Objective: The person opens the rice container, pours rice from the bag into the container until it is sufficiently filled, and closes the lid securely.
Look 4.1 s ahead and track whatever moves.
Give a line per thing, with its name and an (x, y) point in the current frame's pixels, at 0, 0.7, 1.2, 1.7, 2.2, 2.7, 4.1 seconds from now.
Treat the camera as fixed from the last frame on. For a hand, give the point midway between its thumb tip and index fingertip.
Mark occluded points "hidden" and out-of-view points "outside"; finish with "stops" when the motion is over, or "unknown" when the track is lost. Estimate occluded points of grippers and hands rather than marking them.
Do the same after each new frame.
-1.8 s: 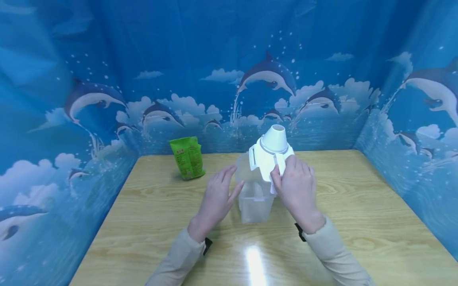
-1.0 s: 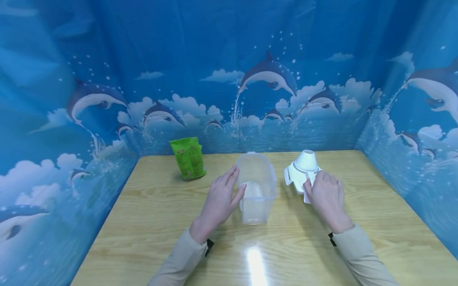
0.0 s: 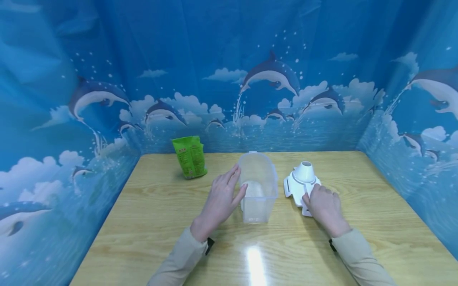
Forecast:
left hand: (243, 176) (243, 177) (242, 176) (235, 172) (178, 149) (188, 161) (193, 169)
right hand: (312, 196) (309, 179) (271, 182) stops

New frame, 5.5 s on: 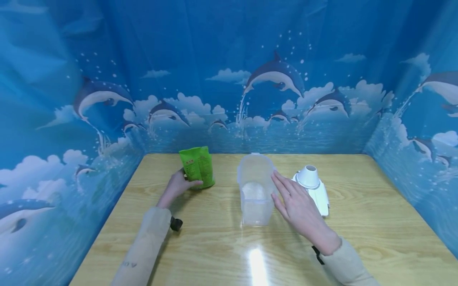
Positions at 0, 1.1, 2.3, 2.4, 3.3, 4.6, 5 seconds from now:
green rice bag: (198, 167) (201, 173) (205, 182) (206, 183) (207, 185) (205, 166) (214, 160)
left hand: (197, 176) (200, 182) (203, 191) (204, 192) (209, 200) (209, 183) (207, 171)

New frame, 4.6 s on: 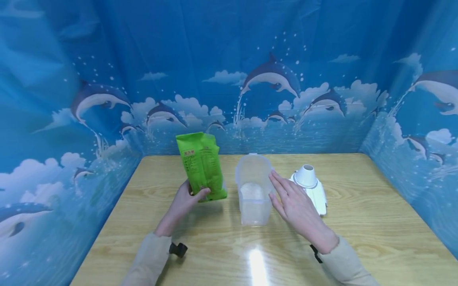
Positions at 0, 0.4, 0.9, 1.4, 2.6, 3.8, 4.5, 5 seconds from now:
green rice bag: (203, 167) (212, 161) (223, 166) (228, 174) (233, 175) (235, 173) stops
left hand: (207, 183) (205, 172) (210, 173) (214, 177) (219, 174) (221, 168) stops

